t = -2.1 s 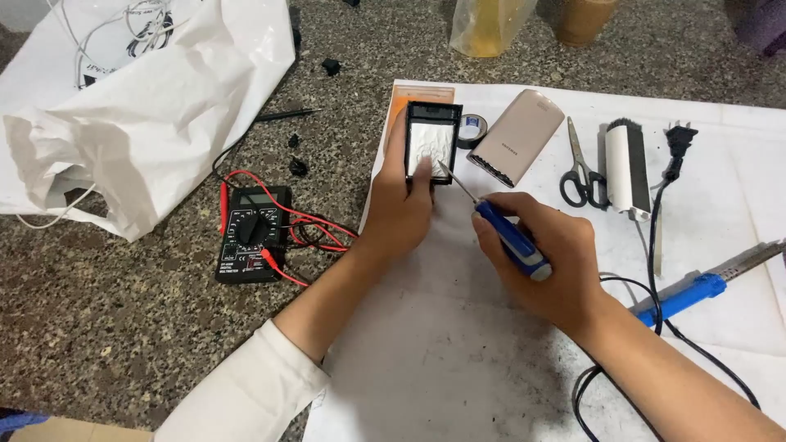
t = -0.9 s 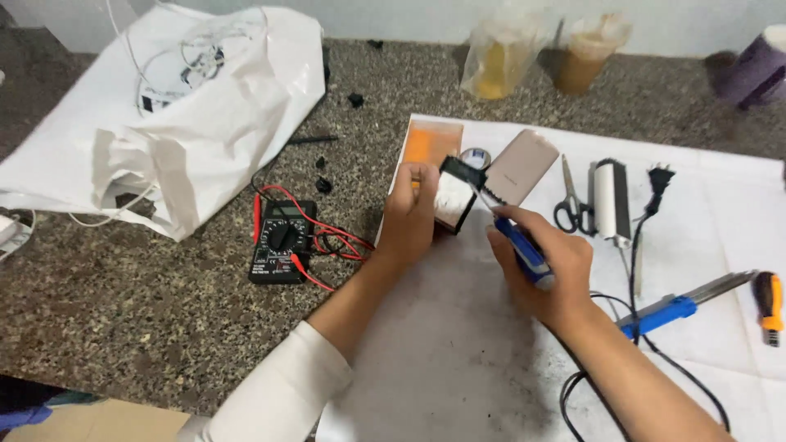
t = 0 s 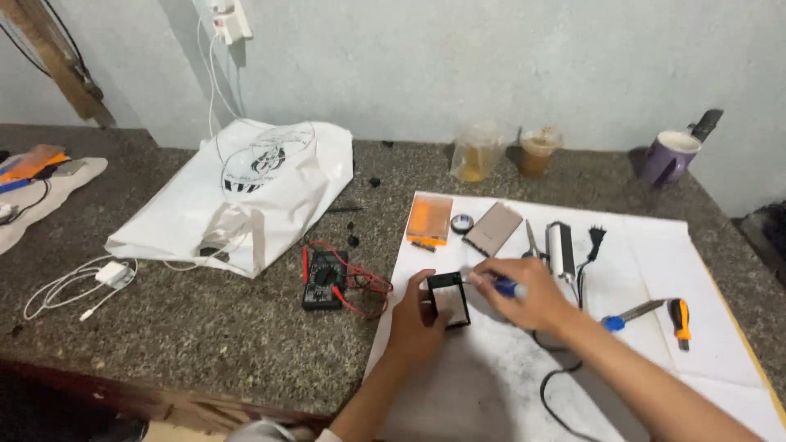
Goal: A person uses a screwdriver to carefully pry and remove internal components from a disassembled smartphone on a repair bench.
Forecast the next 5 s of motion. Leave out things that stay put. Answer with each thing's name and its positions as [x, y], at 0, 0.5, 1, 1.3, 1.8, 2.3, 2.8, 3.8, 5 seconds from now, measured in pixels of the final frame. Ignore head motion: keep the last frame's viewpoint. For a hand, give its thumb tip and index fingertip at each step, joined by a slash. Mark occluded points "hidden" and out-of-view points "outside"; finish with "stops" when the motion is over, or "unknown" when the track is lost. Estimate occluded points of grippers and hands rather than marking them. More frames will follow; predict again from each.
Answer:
blue-handled screwdriver: [494, 282] [501, 339] [465, 343] [467, 341] [466, 340] [474, 339] [489, 332] [486, 320] [484, 329]
left hand: [447, 314]/[437, 275] [450, 302]/[442, 266] [436, 300]/[432, 262] [438, 299]/[433, 263] [439, 300]/[420, 259] [439, 300]/[417, 257] [439, 299]/[416, 258] stops
right hand: [473, 279]/[472, 283] [483, 338]/[490, 318] [452, 352]/[454, 324] [455, 350]/[456, 322] [455, 351]/[450, 324] [456, 345]/[460, 323] [472, 333]/[474, 315] [480, 328]/[477, 309] [489, 330]/[476, 315]

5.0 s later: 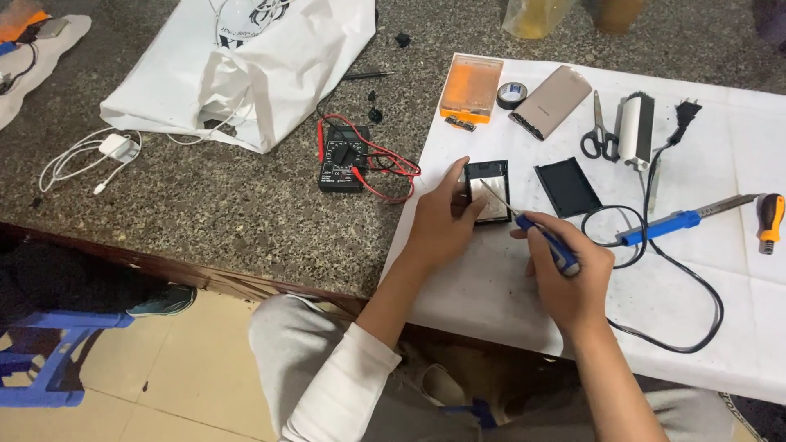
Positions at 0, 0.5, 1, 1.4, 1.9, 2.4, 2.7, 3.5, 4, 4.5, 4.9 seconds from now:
blue-handled screwdriver: [533, 231] [544, 231] [543, 230] [542, 231] [549, 230] [554, 234] [551, 237] [553, 237] [549, 237] [546, 239] [536, 238]
right hand: [538, 233]/[526, 215] [551, 233]/[539, 218] [550, 234]/[536, 219] [549, 235]/[536, 219] [555, 233]/[542, 216] [558, 235]/[547, 216] [555, 239]/[543, 219] [561, 239]/[546, 222] [556, 241]/[543, 223] [553, 243]/[539, 225] [544, 241]/[529, 224]

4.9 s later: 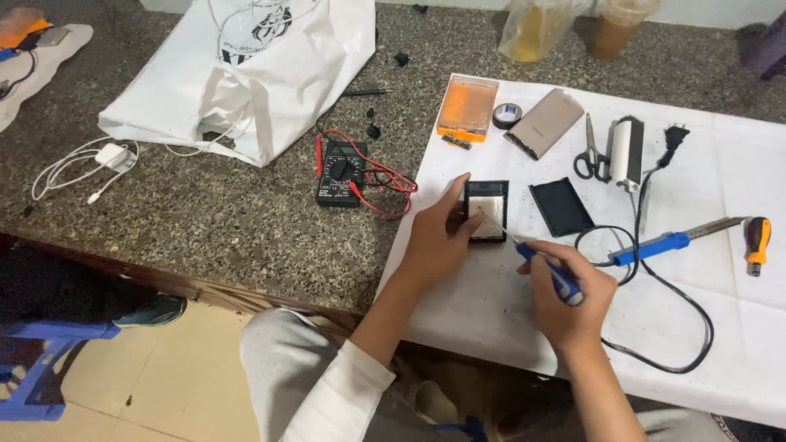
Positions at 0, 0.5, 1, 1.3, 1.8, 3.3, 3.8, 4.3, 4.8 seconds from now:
black phone body with silver battery: [485, 211] [489, 212] [481, 151] [477, 136] [472, 129] stops
blue-handled screwdriver: [532, 257] [526, 252] [530, 186] [499, 174] [490, 171] [491, 158] stops
left hand: [478, 217]/[467, 173] [478, 219]/[471, 173] [474, 151]/[467, 130] [471, 137]/[460, 123] [464, 132]/[460, 113] [465, 128]/[467, 107] [465, 126]/[465, 107] [462, 127]/[461, 109] [458, 125]/[461, 111]
right hand: [540, 260]/[525, 243] [535, 254]/[518, 239] [527, 188]/[516, 169] [483, 182]/[490, 158] [481, 176]/[479, 159] [483, 166]/[482, 146] [480, 170]/[478, 148] [483, 168]/[483, 148] [477, 170]/[476, 148]

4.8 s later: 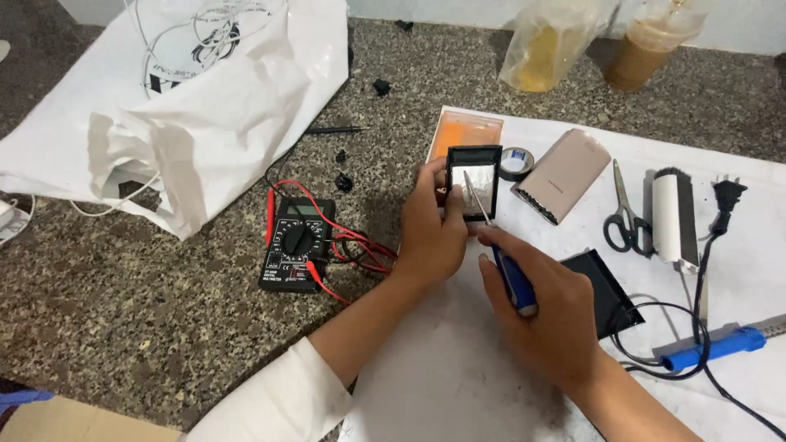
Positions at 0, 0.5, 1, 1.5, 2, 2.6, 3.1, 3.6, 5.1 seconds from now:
black phone body with silver battery: [473, 183] [467, 179] [466, 182] [464, 185] [457, 186] [452, 185] stops
blue-handled screwdriver: [500, 250] [499, 252] [497, 250] [495, 248] [493, 248] [489, 250] [488, 251] [493, 246] [478, 255]
left hand: [454, 185]/[458, 164] [448, 180]/[447, 157] [448, 181]/[449, 159] [447, 177]/[444, 157] [453, 176]/[441, 161] [446, 175]/[434, 159] [441, 175]/[432, 159] [439, 174]/[430, 159] [445, 177]/[433, 158]
right hand: [484, 263]/[483, 231] [485, 267]/[486, 237] [482, 266]/[481, 231] [474, 272]/[477, 232] [473, 272]/[478, 230] [468, 278]/[471, 234] [469, 276]/[473, 235] [471, 275]/[478, 229] [471, 279]/[462, 244]

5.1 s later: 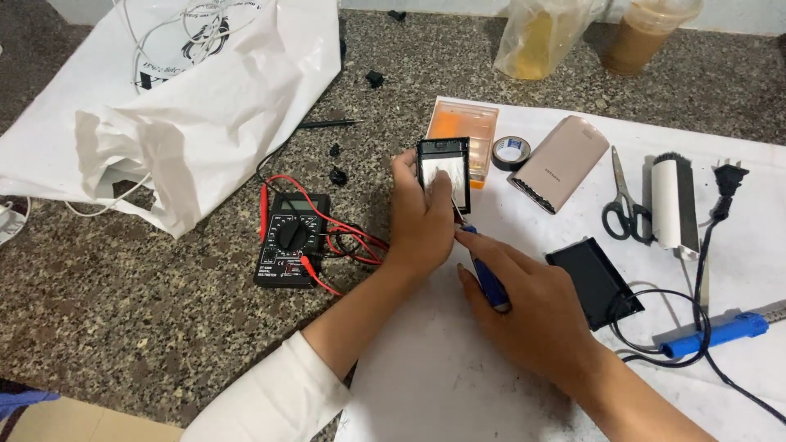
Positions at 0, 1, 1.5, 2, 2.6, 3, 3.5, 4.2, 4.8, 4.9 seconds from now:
black phone body with silver battery: [443, 176] [451, 175] [462, 174] stops
blue-handled screwdriver: [474, 248] [468, 241] [500, 242] [499, 245] [499, 243] [499, 242] [498, 245] [509, 231] [510, 229] [513, 226]
left hand: [440, 170]/[427, 151] [446, 169]/[430, 149] [487, 179]/[440, 149] [490, 182]/[443, 152] [498, 183]/[447, 152] [492, 180]/[443, 149] [483, 182]/[440, 150] [483, 179]/[441, 145] [491, 182]/[445, 147] [484, 182]/[446, 149]
right hand: [467, 272]/[457, 238] [468, 273]/[467, 227] [612, 200]/[643, 135] [612, 168]/[626, 124] [671, 194]/[688, 142] unknown

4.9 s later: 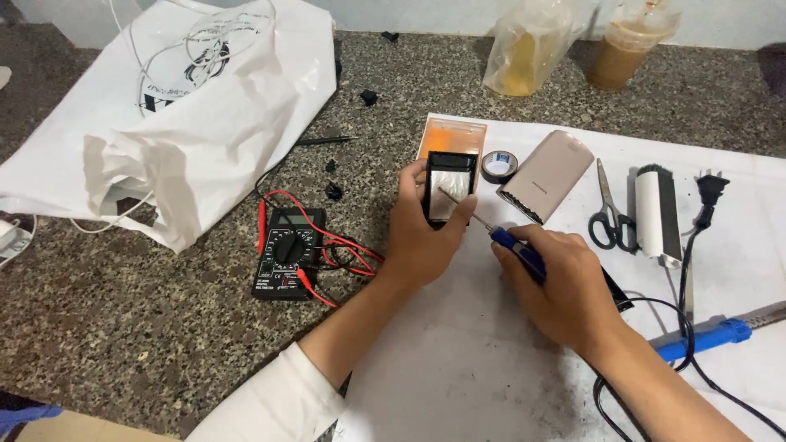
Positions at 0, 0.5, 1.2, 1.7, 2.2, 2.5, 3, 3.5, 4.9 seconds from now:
blue-handled screwdriver: [501, 237] [499, 239] [514, 226] [502, 233] stops
left hand: [472, 196]/[435, 165] [447, 204]/[437, 159] [431, 190]/[430, 159] [431, 196]/[436, 157] [433, 198]/[441, 159] [431, 196]/[436, 155] [434, 195]/[437, 160] [436, 190]/[441, 163] [437, 189]/[432, 161]

